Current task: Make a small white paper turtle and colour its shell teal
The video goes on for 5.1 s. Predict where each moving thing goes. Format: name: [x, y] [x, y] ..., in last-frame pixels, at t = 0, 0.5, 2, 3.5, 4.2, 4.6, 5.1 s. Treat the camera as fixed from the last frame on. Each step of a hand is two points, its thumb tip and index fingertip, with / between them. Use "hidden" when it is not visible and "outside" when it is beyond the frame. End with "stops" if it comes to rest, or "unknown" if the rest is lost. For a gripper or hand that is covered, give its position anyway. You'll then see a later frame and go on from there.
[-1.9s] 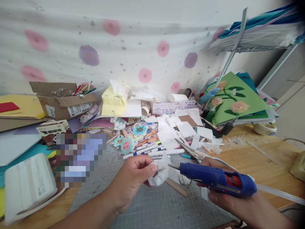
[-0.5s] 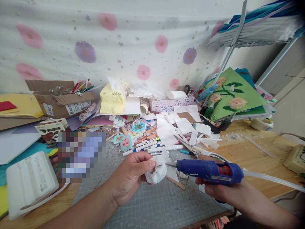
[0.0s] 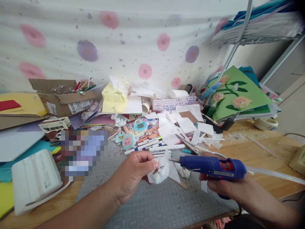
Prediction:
blue hot glue gun: [212, 167] [212, 167] [214, 174] [195, 190] [200, 183] [198, 186] [191, 187]
left hand: [161, 163]/[155, 169] [161, 161]/[158, 168] [160, 160]/[157, 168] [159, 162]/[153, 172] [159, 162]/[152, 170] [157, 161]/[152, 168] [156, 158]/[151, 165]
right hand: [206, 180]/[199, 172] [205, 175]/[198, 165] [211, 186]/[203, 174] [201, 198]/[199, 205] [198, 192]/[198, 195] [199, 194]/[200, 201] [196, 196]/[200, 204]

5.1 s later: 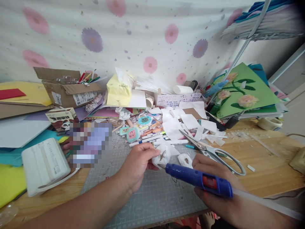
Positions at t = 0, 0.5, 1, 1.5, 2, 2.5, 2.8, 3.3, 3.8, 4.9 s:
blue hot glue gun: [197, 179] [210, 175] [216, 172] [206, 177] [201, 179] [199, 184] [197, 187] [203, 182] [201, 175] [264, 141]
left hand: [162, 151]/[157, 157] [164, 153]/[158, 160] [164, 154]/[159, 162] [164, 152]/[158, 161] [162, 153]/[158, 164] [162, 150]/[157, 158] [162, 149]/[158, 156] [162, 147]/[158, 154] [163, 150]/[159, 158] [164, 147]/[162, 155]
right hand: [201, 187]/[206, 195] [210, 183]/[215, 190] [213, 179]/[212, 185] [213, 187]/[210, 190] [205, 186]/[207, 189] unknown

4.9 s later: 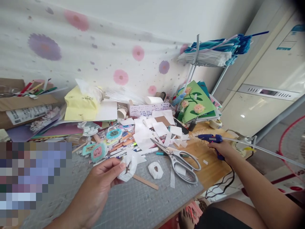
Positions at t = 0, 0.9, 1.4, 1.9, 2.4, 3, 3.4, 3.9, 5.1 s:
white paper-wrapped ring (turtle shell): [128, 167] [130, 170] [130, 171] [130, 171] [127, 172] [130, 170] [130, 174] [125, 176] [133, 177]
left hand: [128, 163]/[127, 172] [129, 165]/[125, 177] [128, 166]/[126, 177] [127, 164]/[124, 176] [125, 168]/[120, 179] [128, 168]/[125, 179] [128, 175]/[128, 184] [125, 173]/[125, 184] [132, 170]/[129, 179]
right hand: [209, 140]/[208, 139] [211, 142]/[218, 152] [193, 152]/[191, 150] [146, 162]/[146, 169] [136, 182]/[132, 185] [143, 172]/[142, 166] [141, 168]/[139, 176] [131, 175]/[127, 182] [139, 162]/[143, 176]

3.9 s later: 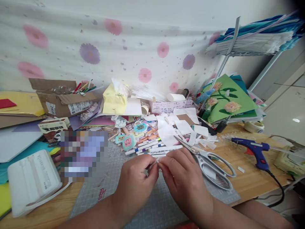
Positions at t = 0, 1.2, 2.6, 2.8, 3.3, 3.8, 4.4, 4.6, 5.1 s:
white paper-wrapped ring (turtle shell): [157, 165] [164, 167] [156, 154] [159, 157] [159, 157] [158, 160] [154, 159] stops
wooden craft stick: [176, 177] [176, 177] [188, 169] [179, 156] [168, 157] [167, 161] [162, 164] [161, 165] [162, 169]
left hand: [156, 163]/[156, 172] [163, 161]/[160, 169] [153, 151]/[152, 150] [157, 153]/[155, 152] [157, 153]/[155, 156] [157, 155]/[154, 160] [153, 155]/[150, 159] stops
right hand: [164, 165]/[160, 171] [170, 154]/[174, 169] [189, 171]/[189, 175] [185, 159]/[186, 165] [171, 163]/[176, 171] [176, 169]/[179, 178] [175, 185]/[166, 176] [174, 186]/[166, 177] [173, 192]/[167, 182]

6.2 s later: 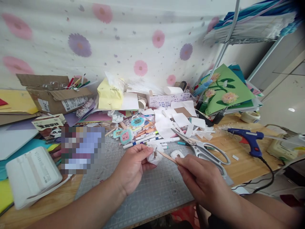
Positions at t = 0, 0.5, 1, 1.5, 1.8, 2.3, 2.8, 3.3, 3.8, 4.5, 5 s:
white paper-wrapped ring (turtle shell): [155, 155] [157, 155] [157, 155] [156, 157] [156, 157] [159, 154] [159, 150] [156, 147] [153, 147] [152, 149] [154, 149]
wooden craft stick: [168, 157] [167, 152] [169, 147] [164, 151] [163, 154] [163, 156] [162, 154] [161, 143] [160, 147] [155, 153] [157, 158]
left hand: [153, 148]/[151, 152] [158, 148]/[155, 155] [156, 148]/[155, 154] [157, 146]/[156, 153] [156, 145]/[155, 153] [155, 148]/[158, 151] [153, 146]/[156, 149] [151, 142]/[153, 145] [150, 143]/[151, 144] [151, 144]/[151, 148] [150, 142]/[150, 147]
right hand: [181, 166]/[174, 166] [180, 163]/[174, 162] [184, 161]/[171, 151] [180, 165]/[166, 155] [177, 170]/[164, 158] [174, 171]/[165, 160] [173, 171]/[167, 177] [174, 164]/[165, 149] [178, 164]/[165, 149] [167, 176]/[156, 160] [162, 181]/[157, 173]

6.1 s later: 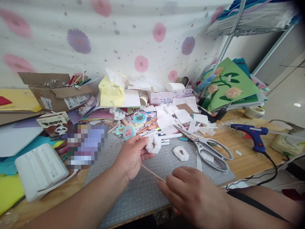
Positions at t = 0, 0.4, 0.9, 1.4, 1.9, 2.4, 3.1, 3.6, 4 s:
white paper-wrapped ring (turtle shell): [153, 144] [156, 146] [162, 155] [164, 161] [165, 162] [164, 161] [150, 138] [152, 141] [154, 144]
wooden craft stick: [153, 174] [172, 159] [172, 158] [174, 160] [173, 163] [186, 157] [171, 154] [162, 152] [173, 148]
left hand: [149, 139]/[149, 141] [151, 140]/[150, 144] [161, 146]/[158, 152] [164, 154]/[161, 159] [164, 153]/[161, 157] [162, 151]/[159, 155] [146, 134]/[145, 136] [149, 138]/[148, 142] [149, 140]/[150, 143]
right hand: [168, 198]/[157, 186] [189, 165]/[178, 160] [184, 157]/[178, 159] [183, 155]/[179, 159] [184, 158]/[180, 162] [195, 150]/[192, 153] [188, 162]/[179, 159] [175, 156]/[167, 156] [182, 149]/[176, 152]

